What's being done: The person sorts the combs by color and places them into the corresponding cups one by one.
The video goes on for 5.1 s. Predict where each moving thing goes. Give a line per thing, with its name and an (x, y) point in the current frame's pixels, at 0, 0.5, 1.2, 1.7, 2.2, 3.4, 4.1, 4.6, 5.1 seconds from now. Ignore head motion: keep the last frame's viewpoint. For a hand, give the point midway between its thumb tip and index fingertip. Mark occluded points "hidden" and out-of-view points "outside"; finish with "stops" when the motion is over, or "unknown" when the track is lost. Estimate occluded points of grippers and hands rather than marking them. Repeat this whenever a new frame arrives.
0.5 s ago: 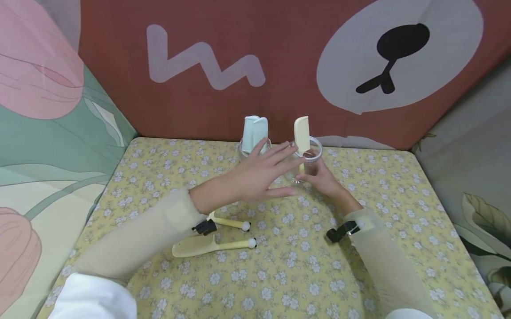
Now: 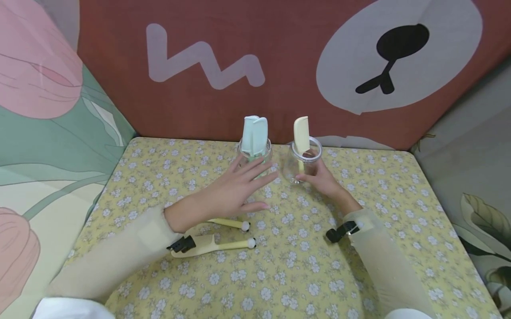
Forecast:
yellow comb: (219, 221) (219, 221) (219, 221) (212, 218) (212, 220) (210, 219) (218, 203) (225, 196) (234, 187)
left hand: (276, 190) (248, 199) (212, 206) (204, 213) (203, 215) (196, 208) (198, 186) (208, 176) (221, 160)

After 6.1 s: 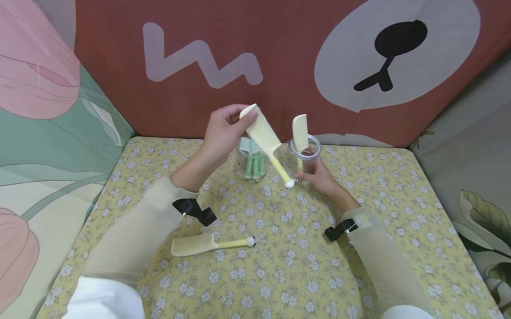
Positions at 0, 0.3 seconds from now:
yellow comb: (267, 144) (280, 129)
left hand: (259, 111) (271, 95)

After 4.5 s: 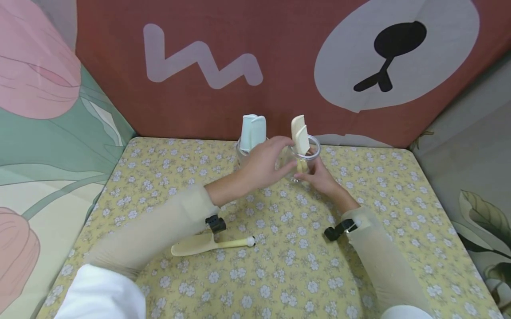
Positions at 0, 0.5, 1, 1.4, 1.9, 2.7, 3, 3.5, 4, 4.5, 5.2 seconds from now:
yellow comb: (212, 245) (212, 245) (212, 245) (212, 245) (212, 245) (214, 246) (216, 241) (218, 235) (222, 227) (225, 218) (237, 191)
left hand: (298, 152) (276, 177) (237, 199) (217, 223) (204, 243) (200, 246) (202, 240) (196, 223) (193, 210) (197, 198) (205, 169)

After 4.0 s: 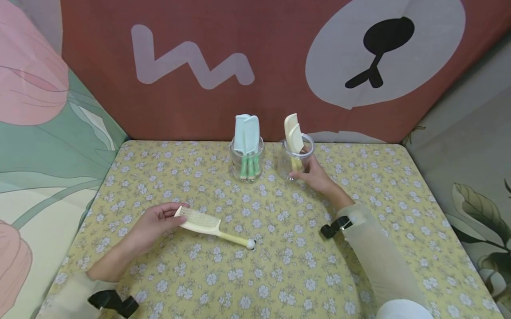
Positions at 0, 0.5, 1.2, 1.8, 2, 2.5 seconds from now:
yellow comb: (213, 228) (216, 219) (226, 191) (249, 155) (259, 139) (280, 120)
left hand: (188, 212) (191, 200) (199, 171) (224, 130) (235, 114) (263, 94)

